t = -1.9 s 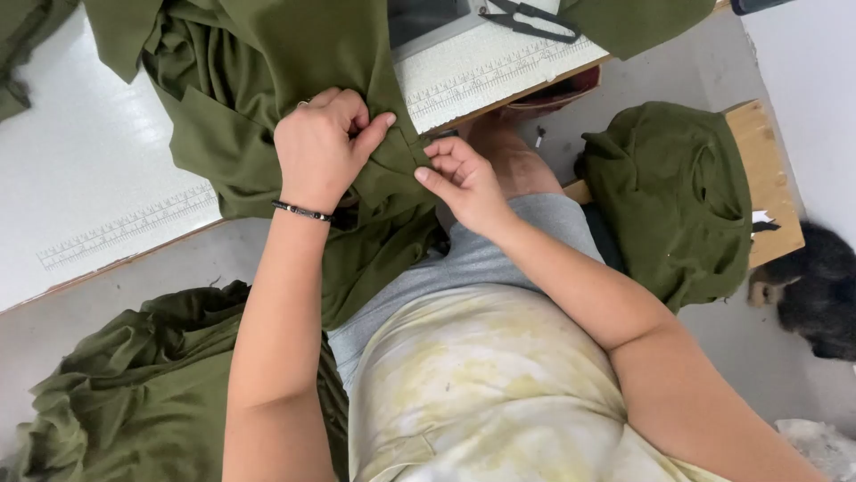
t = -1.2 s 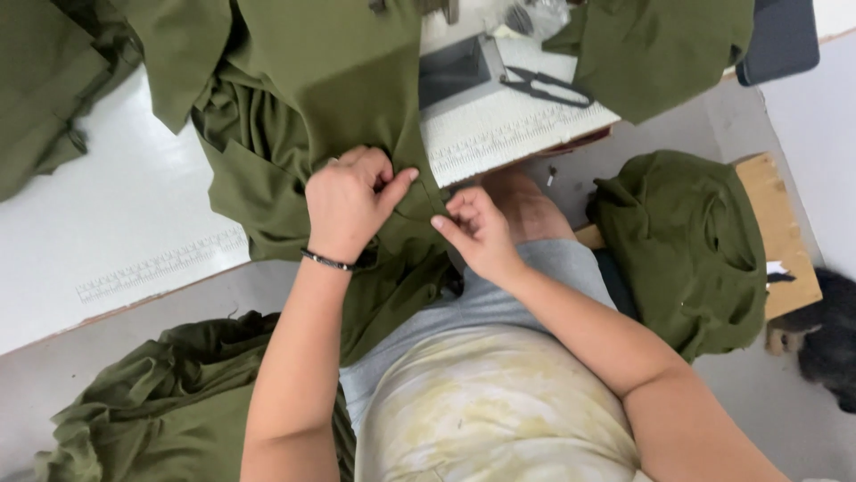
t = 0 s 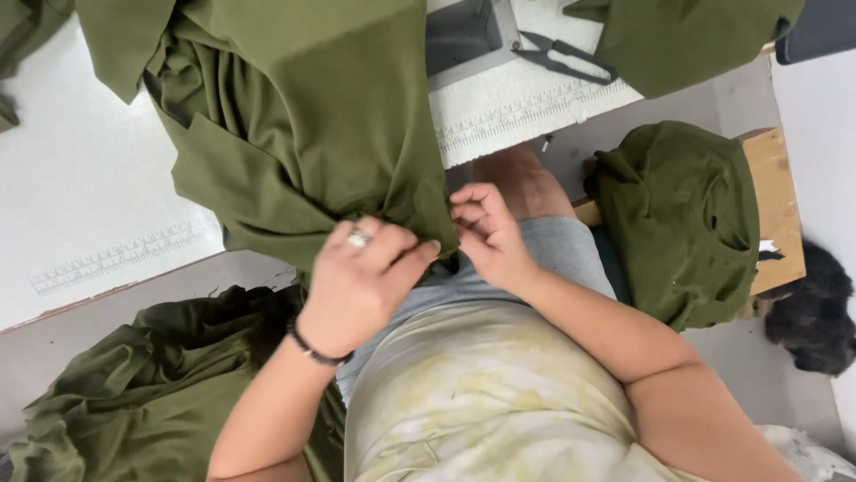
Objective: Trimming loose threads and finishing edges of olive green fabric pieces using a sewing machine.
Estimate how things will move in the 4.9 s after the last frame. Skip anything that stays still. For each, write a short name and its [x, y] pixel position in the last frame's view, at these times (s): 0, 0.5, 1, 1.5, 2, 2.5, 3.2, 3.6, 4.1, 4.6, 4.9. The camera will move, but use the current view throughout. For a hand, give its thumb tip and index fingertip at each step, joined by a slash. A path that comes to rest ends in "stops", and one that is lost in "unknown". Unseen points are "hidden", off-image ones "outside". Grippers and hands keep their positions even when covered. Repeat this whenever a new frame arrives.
olive green shirt: [328, 141] [329, 156] [334, 158] [328, 163] [295, 139] [285, 142] [276, 132] [281, 107] [290, 102] [305, 132] [297, 148]
left hand: [427, 255]/[431, 253] [426, 217]/[421, 202] [430, 241]/[421, 237] [444, 221]/[437, 211] [411, 148]/[396, 144] [390, 169]/[389, 156] [371, 167]/[381, 148] [387, 193]/[373, 144] [383, 190]/[366, 142] [385, 243]/[371, 234] [366, 227]/[366, 222]
right hand: [453, 227]/[455, 198] [453, 231]/[454, 223] [450, 240]/[437, 227] [453, 249]/[437, 224] [416, 213]/[423, 194] [432, 206]/[450, 221] [420, 197]/[414, 187] [417, 201]/[410, 193] [419, 200]/[416, 193] [424, 210]/[429, 192] [431, 219]/[417, 225]

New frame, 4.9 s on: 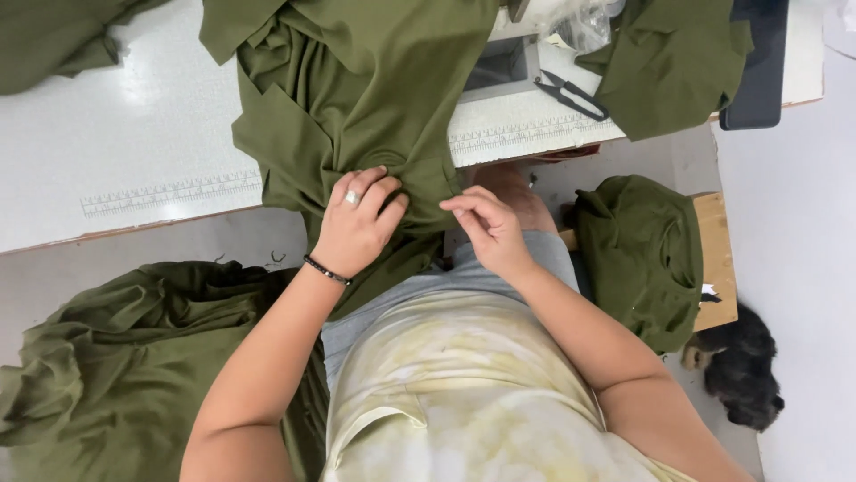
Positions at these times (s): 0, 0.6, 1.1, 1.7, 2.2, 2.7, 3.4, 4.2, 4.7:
olive green shirt: [361, 127] [364, 148] [351, 154] [373, 159] [410, 144] [392, 131] [413, 116] [309, 110] [351, 84]
left hand: [404, 201]/[402, 198] [352, 226]/[345, 215] [285, 195]/[296, 186] [320, 243]/[313, 233] outside [417, 5]/[415, 0] outside outside [362, 92]/[364, 85]
right hand: [456, 205]/[444, 207] [471, 218]/[470, 211] [523, 215]/[528, 208] [462, 179]/[461, 171] [429, 96]/[444, 71] [435, 131]/[449, 161] [470, 82]/[472, 93] [430, 180]/[416, 137] [427, 184]/[422, 141]

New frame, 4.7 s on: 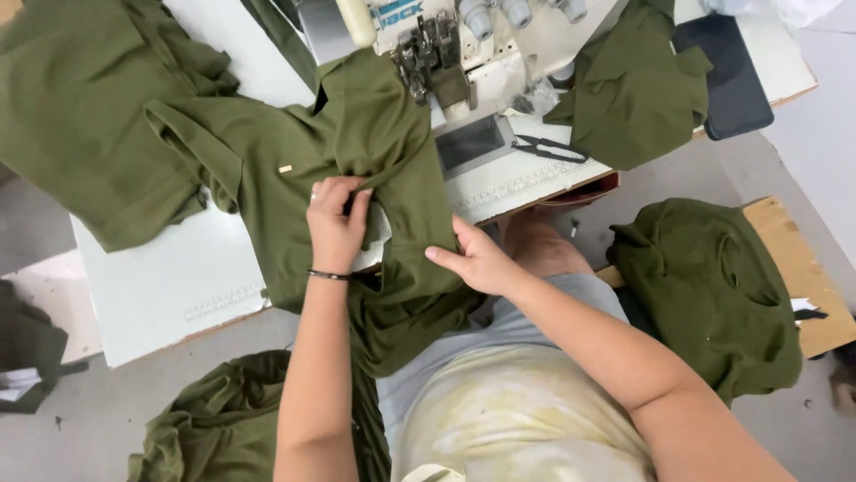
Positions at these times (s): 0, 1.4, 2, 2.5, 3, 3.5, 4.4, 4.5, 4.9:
olive green shirt: [354, 187] [356, 168] [371, 198] [375, 178] [374, 190] [374, 172] [372, 170] [373, 170] [364, 164]
left hand: [367, 191]/[367, 185] [436, 193]/[431, 191] [401, 136]/[393, 124] [398, 211]/[387, 213] [407, 257]/[401, 256] [464, 217]/[452, 213] [454, 216]/[460, 209] [453, 214]/[459, 208] [476, 220]/[458, 199]
right hand: [428, 250]/[418, 217] [437, 189]/[432, 178] [360, 383]/[343, 362] [444, 175]/[452, 151] [445, 180]/[449, 189] [438, 159]/[431, 157] [473, 215]/[474, 169] [471, 215]/[476, 169] [462, 207]/[474, 175]

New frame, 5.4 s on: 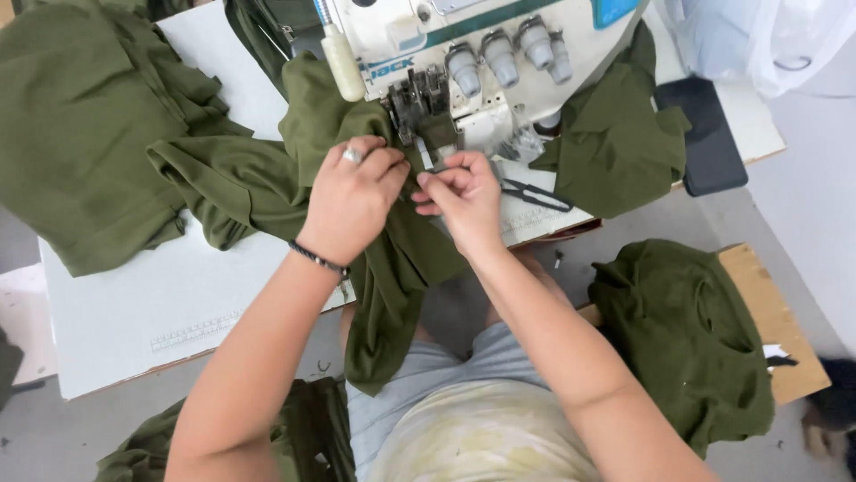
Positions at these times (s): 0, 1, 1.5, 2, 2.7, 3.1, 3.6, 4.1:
olive green shirt: [314, 187] [350, 232] [630, 298] [513, 300] [380, 230] [395, 225] [398, 236] [394, 232]
left hand: [403, 167]/[407, 168] [478, 175]/[481, 167] [691, 450]/[694, 411] [361, 269]/[366, 295] [395, 144]/[382, 129] [372, 123]/[366, 104] [359, 131]/[362, 132] [392, 147]/[385, 141]
right hand: [423, 177]/[445, 165] [475, 243]/[516, 197] [570, 315]/[527, 259] outside/[703, 178] [424, 164]/[438, 140] [415, 216]/[421, 190] [419, 223]/[429, 195] [419, 200]/[423, 210]

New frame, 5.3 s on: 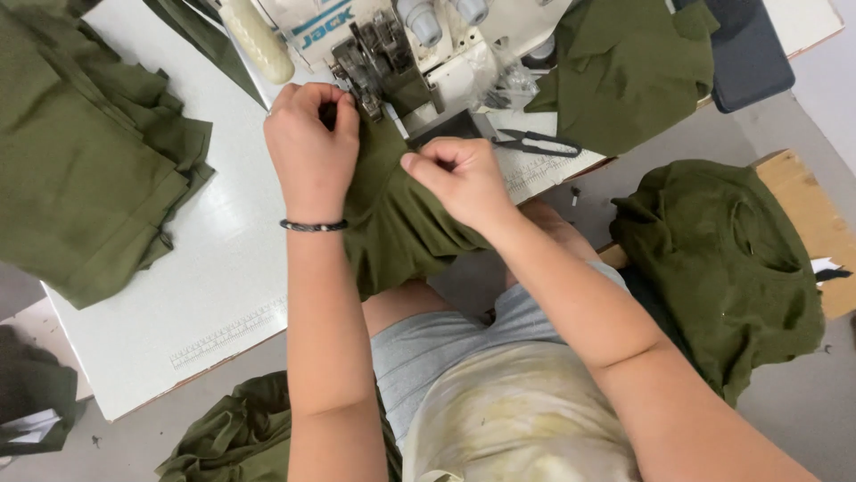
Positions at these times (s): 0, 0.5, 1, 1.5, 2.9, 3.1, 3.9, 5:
olive green shirt: [388, 208] [378, 201] [250, 239] [275, 221] [299, 227] [319, 225] [336, 269] [348, 326]
left hand: [341, 99]/[344, 105] [357, 280]/[338, 269] [371, 144]/[367, 134] [360, 140]/[377, 140] [448, 328]/[463, 312] [386, 324]/[430, 293] [267, 447]/[278, 385] [297, 479]/[290, 423]
right hand: [406, 157]/[428, 185] [395, 143]/[418, 177] [398, 189]/[411, 181] [412, 250]/[463, 256] [439, 272]/[468, 275] [437, 311]/[443, 287] [485, 411]/[501, 402] [531, 383]/[532, 385]

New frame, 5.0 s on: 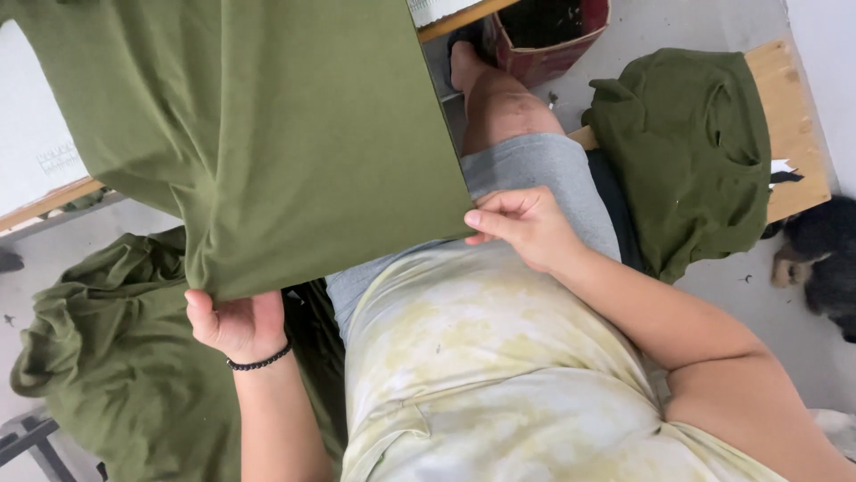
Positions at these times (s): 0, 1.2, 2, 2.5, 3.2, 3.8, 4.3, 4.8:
olive green shirt: [267, 141] [265, 34] outside outside outside outside stops
left hand: [189, 287]/[186, 233] [140, 171]/[132, 119] outside outside outside [312, 19]/[310, 19] [296, 32]/[296, 40] [292, 32]/[294, 39]
right hand: [470, 220]/[471, 224] [422, 94]/[432, 101] outside outside outside outside outside outside

